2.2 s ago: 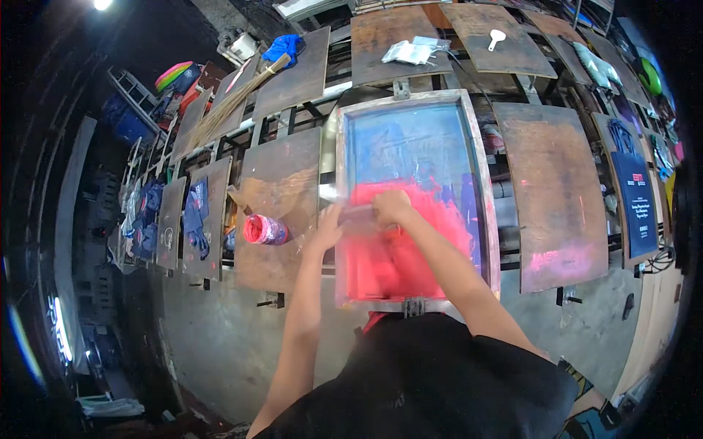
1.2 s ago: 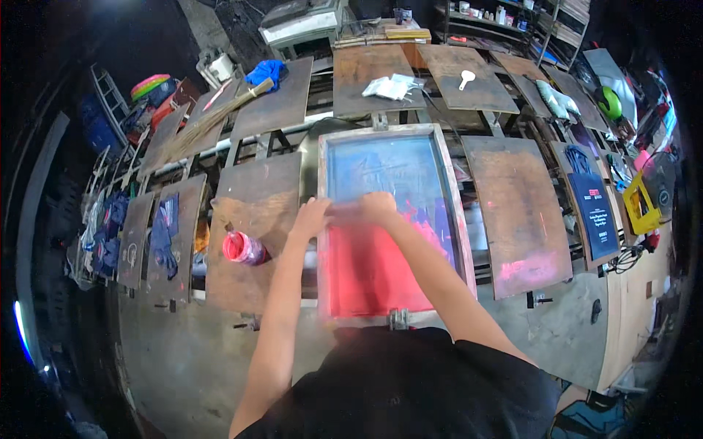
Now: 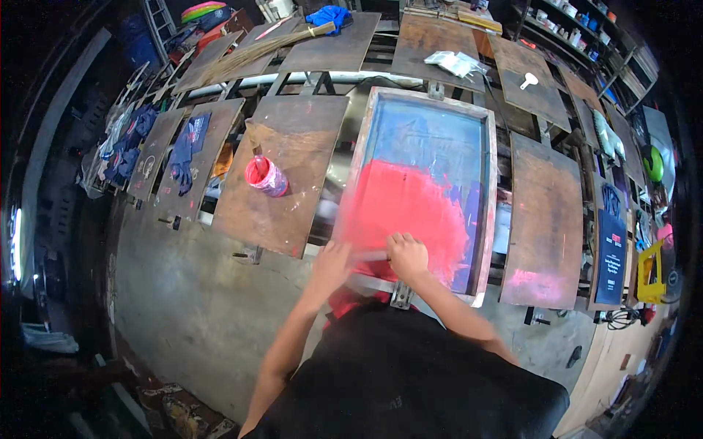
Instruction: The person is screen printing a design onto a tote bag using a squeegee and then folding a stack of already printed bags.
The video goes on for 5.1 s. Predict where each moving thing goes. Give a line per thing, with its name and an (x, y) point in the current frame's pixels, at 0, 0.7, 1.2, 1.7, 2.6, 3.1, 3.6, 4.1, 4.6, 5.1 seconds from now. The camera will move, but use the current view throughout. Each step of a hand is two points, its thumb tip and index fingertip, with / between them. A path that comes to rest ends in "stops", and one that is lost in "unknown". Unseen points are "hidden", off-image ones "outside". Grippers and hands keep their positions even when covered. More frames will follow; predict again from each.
wooden-handled squeegee: (371, 258) (358, 240) (367, 202) (365, 229) (360, 224) (382, 205) (365, 232) (396, 265) (358, 224) (387, 263)
left hand: (350, 263)/(349, 248) (340, 242)/(340, 234) (348, 203)/(349, 190) (355, 213)/(365, 206) (354, 207)/(363, 204) (366, 192)/(378, 183) (350, 245)/(343, 234) (387, 280)/(377, 275) (352, 242)/(341, 232) (376, 279)/(369, 272)
right hand: (392, 252)/(392, 246) (379, 243)/(378, 238) (387, 210)/(388, 202) (369, 251)/(379, 247) (356, 245)/(370, 242) (386, 226)/(397, 220) (386, 223)/(381, 215) (411, 250)/(405, 243) (374, 215)/(366, 209) (403, 247)/(401, 243)

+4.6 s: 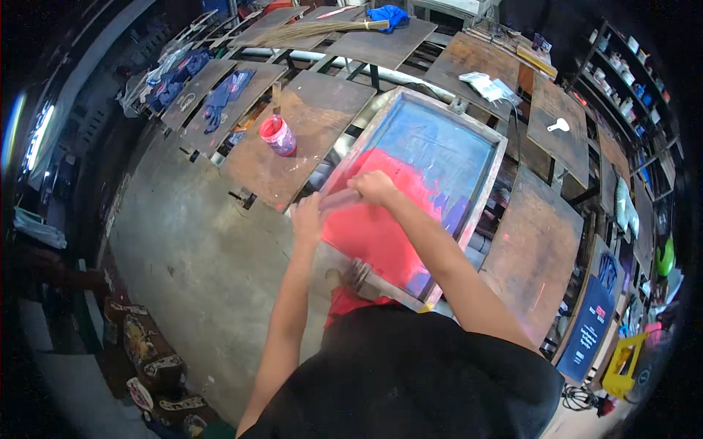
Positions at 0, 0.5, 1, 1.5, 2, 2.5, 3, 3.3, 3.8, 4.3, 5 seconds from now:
wooden-handled squeegee: (342, 200) (355, 244) (358, 231) (352, 233) (357, 217) (337, 234) (363, 207) (360, 213) (341, 225) (358, 214) (366, 205)
left hand: (331, 214)/(323, 202) (340, 255)/(335, 245) (341, 238)/(333, 228) (336, 232)/(331, 224) (341, 214)/(339, 201) (322, 226)/(325, 215) (350, 207)/(356, 193) (349, 212)/(352, 198) (328, 228)/(335, 214) (345, 212)/(347, 198) (346, 209)/(350, 195)
right hand: (359, 197)/(353, 189) (375, 234)/(374, 230) (382, 231)/(380, 223) (375, 237)/(376, 233) (374, 229)/(383, 227) (356, 247)/(362, 246) (375, 222)/(380, 221) (372, 225)/(377, 221) (355, 246)/(362, 242) (370, 226)/(373, 222) (377, 216)/(382, 215)

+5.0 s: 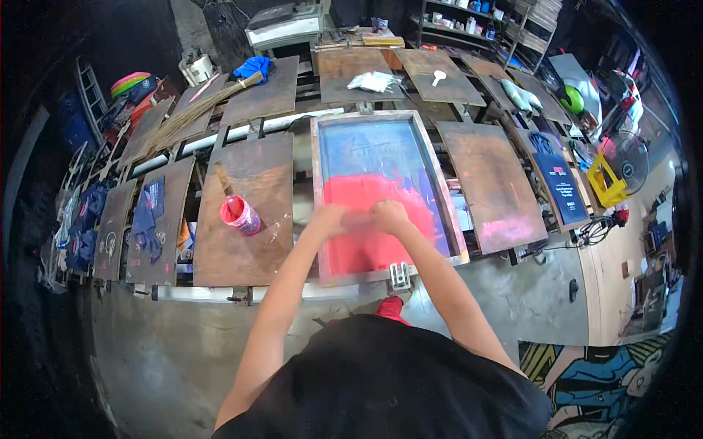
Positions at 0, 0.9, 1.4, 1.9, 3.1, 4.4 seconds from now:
wooden-handled squeegee: (359, 222) (348, 214) (353, 260) (344, 234) (371, 220) (335, 247)
left hand: (348, 235)/(342, 223) (339, 227)/(331, 213) (342, 267)/(337, 258) (339, 244)/(332, 233) (323, 245)/(305, 233) (334, 270)/(333, 266)
right hand: (373, 224)/(375, 221) (367, 215)/(368, 212) (375, 257)/(372, 253) (365, 231)/(365, 227) (387, 237)/(393, 234) (340, 243)/(346, 234)

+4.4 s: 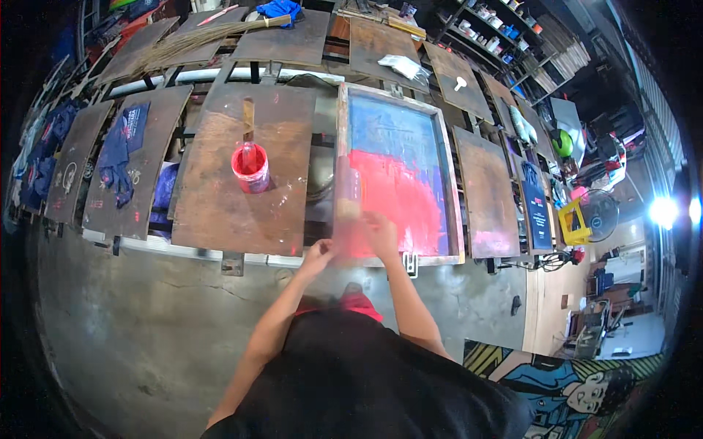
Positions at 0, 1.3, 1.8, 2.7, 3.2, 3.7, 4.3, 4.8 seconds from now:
wooden-handled squeegee: (349, 225) (369, 200) stops
left hand: (337, 248)/(334, 242) (316, 238)/(314, 239) (318, 238)/(316, 238) (321, 236)/(313, 232) (326, 238)/(319, 234) (324, 241)/(320, 238) (321, 245)/(321, 246) (315, 227)/(313, 228)
right hand: (359, 223)/(364, 214) (447, 247)/(452, 230) (451, 246)/(455, 231) (454, 245)/(458, 230) (455, 246)/(459, 230) (455, 247)/(458, 232) (454, 248)/(459, 231) (445, 236)/(453, 226)

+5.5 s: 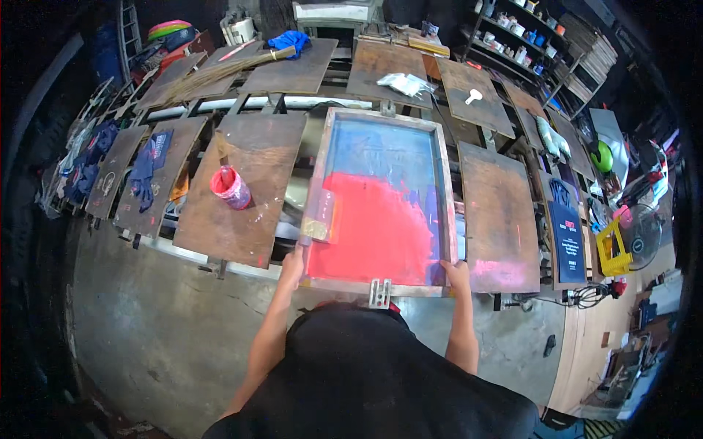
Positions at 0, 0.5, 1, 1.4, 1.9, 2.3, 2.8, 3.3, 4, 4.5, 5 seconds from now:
wooden screen printing frame: (380, 199) (381, 195) (380, 182) (380, 171) (329, 214) (280, 277) (244, 324) (233, 351) (195, 303) (176, 259) (175, 232)
left hand: (297, 243)/(302, 256) (298, 241)/(302, 251) (290, 238)/(294, 245) (275, 249)/(281, 253) (255, 342)/(265, 337) (283, 397)/(292, 390) (292, 418)/(299, 412) (273, 429)/(279, 424) (221, 391)/(227, 386) (179, 353)/(188, 353) (152, 319)/(163, 320)
right hand: (442, 260)/(449, 268) (441, 259)/(451, 267) (439, 253)/(447, 261) (445, 251)/(452, 254) (437, 258)/(442, 253) (400, 258)/(401, 247) (341, 278)/(349, 264) (305, 315)/(313, 304) (259, 276)/(271, 269) (247, 252)/(260, 247) (240, 246)/(255, 245)

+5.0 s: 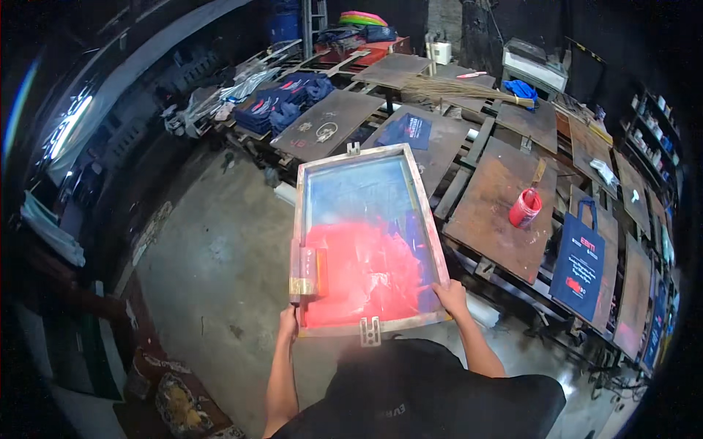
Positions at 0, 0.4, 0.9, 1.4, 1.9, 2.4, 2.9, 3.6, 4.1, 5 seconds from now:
wooden screen printing frame: (367, 237) (368, 221) (375, 207) (406, 184) (445, 169) (452, 176) (452, 177) (443, 175) (449, 180) (449, 180)
left hand: (289, 301)/(301, 307) (290, 270)/(299, 280) (294, 238)/(303, 244) (320, 209)/(322, 221) (364, 175)/(368, 188) (373, 182)/(375, 195) (377, 186)/(377, 196) (368, 185)/(372, 188) (355, 193)/(363, 201) (483, 302)/(482, 308)
right hand: (433, 285)/(444, 289) (425, 282)/(435, 288) (415, 280)/(424, 286) (441, 260)/(448, 268) (476, 245)/(480, 254) (481, 244)/(485, 254) (477, 244)/(494, 251) (432, 255)/(447, 254) (438, 289)/(444, 290) (499, 381)/(501, 380)

